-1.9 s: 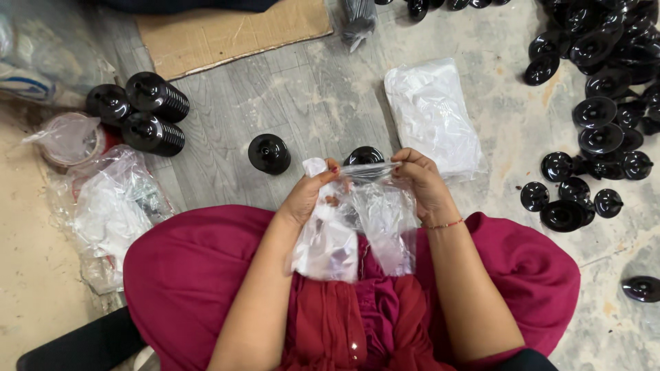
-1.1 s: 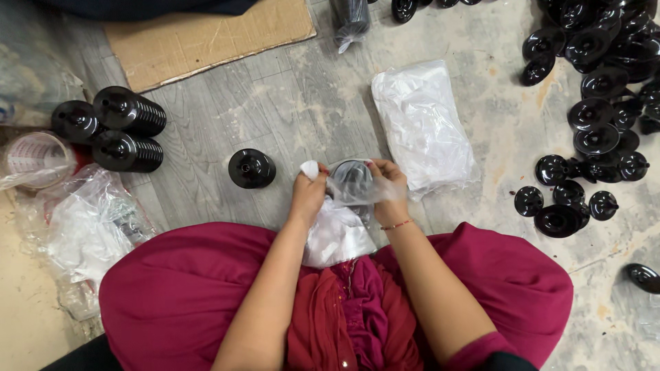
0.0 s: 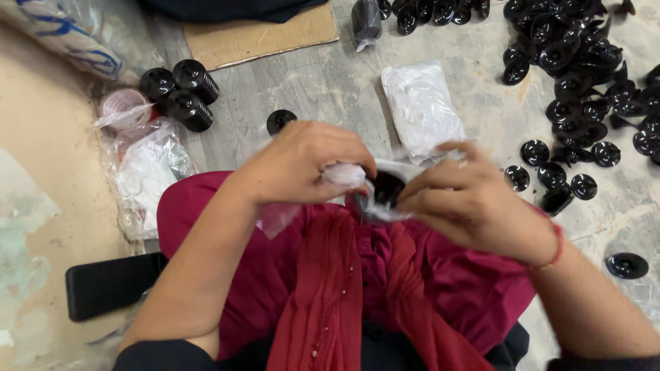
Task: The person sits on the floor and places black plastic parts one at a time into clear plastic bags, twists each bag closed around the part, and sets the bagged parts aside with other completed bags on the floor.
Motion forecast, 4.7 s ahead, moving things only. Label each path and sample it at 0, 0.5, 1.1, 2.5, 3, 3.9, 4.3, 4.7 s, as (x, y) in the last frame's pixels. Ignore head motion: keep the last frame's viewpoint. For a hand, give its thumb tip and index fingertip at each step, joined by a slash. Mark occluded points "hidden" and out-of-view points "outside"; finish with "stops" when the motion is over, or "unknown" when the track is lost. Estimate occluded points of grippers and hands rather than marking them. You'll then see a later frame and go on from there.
stack of black plastic parts: (382, 194) (421, 201) (418, 201) (429, 196) (432, 209) (433, 211) (445, 207) (442, 214)
bunch of clear plastic bags: (304, 198) (329, 239) (357, 227) (384, 220) (382, 231) (384, 232) stops
clear plastic bag: (382, 192) (416, 197) (416, 196) (425, 192) (428, 207) (426, 208) (437, 205) (435, 210)
left hand: (357, 186)/(360, 174) (390, 199)/(384, 172) (398, 185)/(397, 167) (413, 183)/(423, 178) (417, 195)/(420, 191) (419, 191)/(419, 189) (418, 197)/(418, 189) (422, 199)/(421, 190)
right hand: (415, 216)/(412, 211) (437, 189)/(440, 185) (448, 177)/(443, 173) (437, 183)/(435, 183) (451, 188)/(432, 182) (435, 194)/(436, 192) (430, 209)/(440, 193) (431, 203)/(428, 195)

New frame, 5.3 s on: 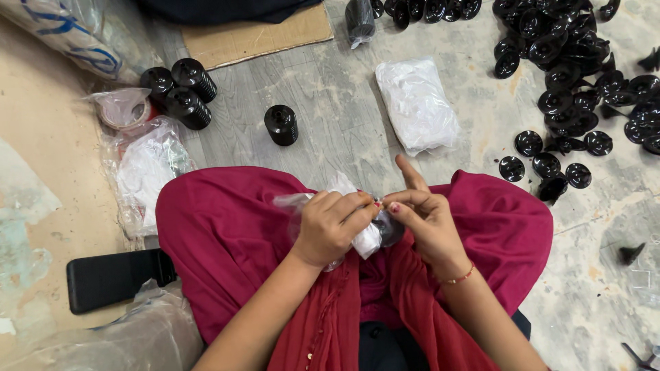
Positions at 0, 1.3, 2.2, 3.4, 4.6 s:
stack of black plastic parts: (388, 228) (383, 199) (369, 232) (357, 246) (370, 246)
bunch of clear plastic bags: (335, 218) (315, 211) (320, 251) (316, 256) (302, 227)
clear plastic bag: (387, 224) (383, 197) (369, 230) (357, 243) (370, 243)
left hand: (370, 212)/(373, 208) (365, 203)/(367, 198) (363, 215)/(371, 211) (354, 219)/(357, 213) (356, 218)/(357, 210)
right hand: (390, 209)/(382, 203) (413, 186)/(412, 190) (385, 221)/(381, 218) (376, 221)/(377, 216) (376, 216)/(368, 212)

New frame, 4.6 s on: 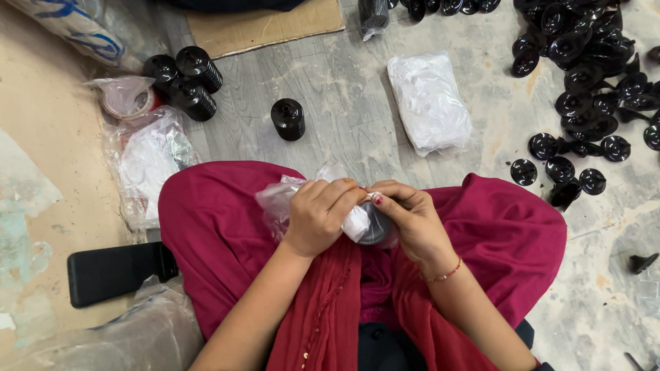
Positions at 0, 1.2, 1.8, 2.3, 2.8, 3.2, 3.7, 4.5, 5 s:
stack of black plastic parts: (373, 225) (353, 52) stops
bunch of clear plastic bags: (304, 206) (322, 183) (328, 141) (340, 124) (336, 120) (342, 124) (367, 149) (365, 188) (314, 152)
clear plastic bag: (373, 222) (354, 48) stops
left hand: (359, 199)/(361, 191) (268, 135)/(282, 118) (296, 122)/(312, 105) (306, 104)/(333, 95) (322, 105)/(324, 87) (333, 109)/(335, 93) (361, 128)/(362, 111) (357, 138)/(370, 150) (267, 108)/(281, 129)
right hand: (379, 199)/(371, 195) (361, 163)/(352, 166) (348, 156)/(334, 113) (366, 140)/(346, 112) (364, 158)/(347, 125) (379, 166)/(351, 129) (374, 127)/(398, 97) (364, 160)/(375, 169) (342, 89)/(341, 93)

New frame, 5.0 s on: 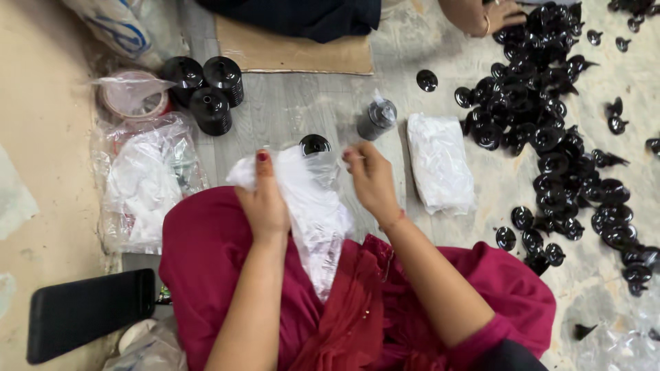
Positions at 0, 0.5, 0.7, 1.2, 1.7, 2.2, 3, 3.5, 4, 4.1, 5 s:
stack of black plastic parts: (315, 150) (365, 177) (366, 211) (400, 225) (400, 225) (400, 225) (400, 225) (387, 255) outside outside (507, 343)
bunch of clear plastic bags: (309, 208) (311, 208) (322, 212) (332, 232) (337, 242) (337, 302) (328, 239) (328, 240) (354, 248) (355, 247) (341, 227)
clear plastic bag: hidden hidden hidden hidden (358, 240) (385, 323) (351, 237) (346, 240) (419, 223) (412, 231) (403, 242)
left hand: (269, 155)/(278, 177) (287, 162)/(286, 166) (322, 172)/(310, 160) (338, 193)/(332, 185) (337, 197)/(341, 200) (339, 228)/(348, 242) (331, 209)/(326, 204) (343, 217)/(347, 204) (360, 241)/(374, 237) (364, 236)/(377, 234) (369, 226)/(382, 221)
right hand: (349, 150)/(345, 152) (363, 188)/(363, 163) (360, 220)/(362, 190) (368, 203)/(365, 194) (388, 215)/(377, 224) (446, 239)/(434, 251) (370, 203)/(369, 203) (379, 213)/(366, 215) (442, 262)/(441, 258) (442, 251)/(448, 252) (433, 236)/(432, 230)

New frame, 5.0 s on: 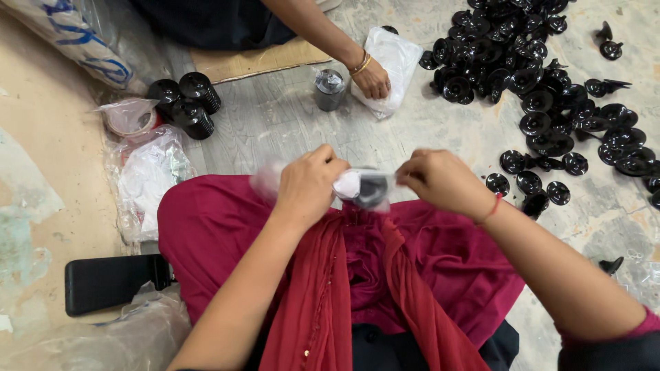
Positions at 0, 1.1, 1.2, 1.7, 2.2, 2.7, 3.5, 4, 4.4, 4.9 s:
stack of black plastic parts: (369, 191) (379, 226) (375, 225) (392, 245) (398, 250) (399, 257) (411, 256) (424, 265) (424, 269) (445, 272)
bunch of clear plastic bags: (309, 183) (339, 225) (336, 225) (334, 229) (334, 234) (335, 237) (350, 244) (355, 244) (359, 246) (353, 245)
clear plastic bag: (371, 189) (379, 226) (377, 226) (384, 241) (386, 245) (384, 251) (390, 247) (398, 255) (402, 259) (409, 262)
left hand: (336, 179)/(345, 171) (368, 192)/(379, 203) (367, 195)/(377, 201) (382, 225)/(387, 217) (386, 225)/(388, 223) (386, 224)/(389, 224) (385, 231)/(384, 221) (391, 237)/(392, 227) (394, 239)/(396, 229) (406, 242)/(408, 236)
right hand: (400, 179)/(399, 174) (394, 195)/(397, 194) (391, 205)/(394, 202) (389, 220)/(383, 213) (422, 220)/(403, 208) (396, 219)/(392, 213) (391, 242)/(391, 222) (402, 244)/(402, 243) (409, 244)/(406, 248) (420, 249)/(414, 252)

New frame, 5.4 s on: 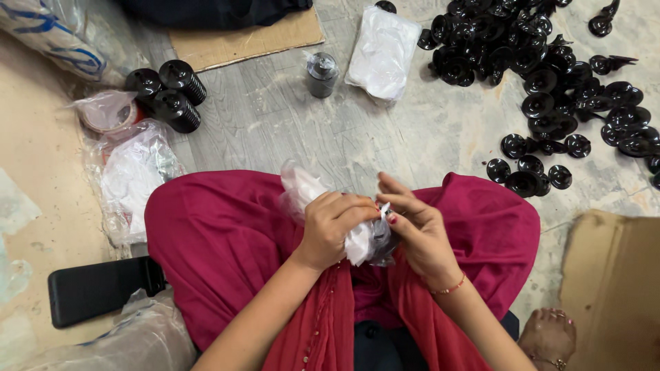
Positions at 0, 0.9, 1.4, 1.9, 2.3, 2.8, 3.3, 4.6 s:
stack of black plastic parts: (381, 239) (383, 215) (375, 230) (369, 233) (367, 229) (373, 226) (372, 225) (357, 79)
bunch of clear plastic bags: (325, 208) (327, 227) (313, 224) (313, 225) (322, 225) (325, 225) (298, 200) (295, 199)
clear plastic bag: (382, 236) (382, 213) (375, 228) (369, 230) (367, 226) (372, 223) (372, 221) (356, 78)
left hand: (367, 219)/(373, 211) (364, 199)/(368, 200) (369, 217)/(374, 209) (363, 218)/(369, 215) (363, 207)/(363, 203) (363, 215)/(360, 204) (358, 202)/(361, 194) (305, 167)/(299, 162)
right hand: (390, 218)/(382, 205) (390, 194)/(390, 197) (379, 207)/(378, 207) (376, 214)/(368, 197) (380, 210)/(382, 203) (365, 229)/(364, 199) (376, 212)/(367, 197) (379, 87)/(385, 72)

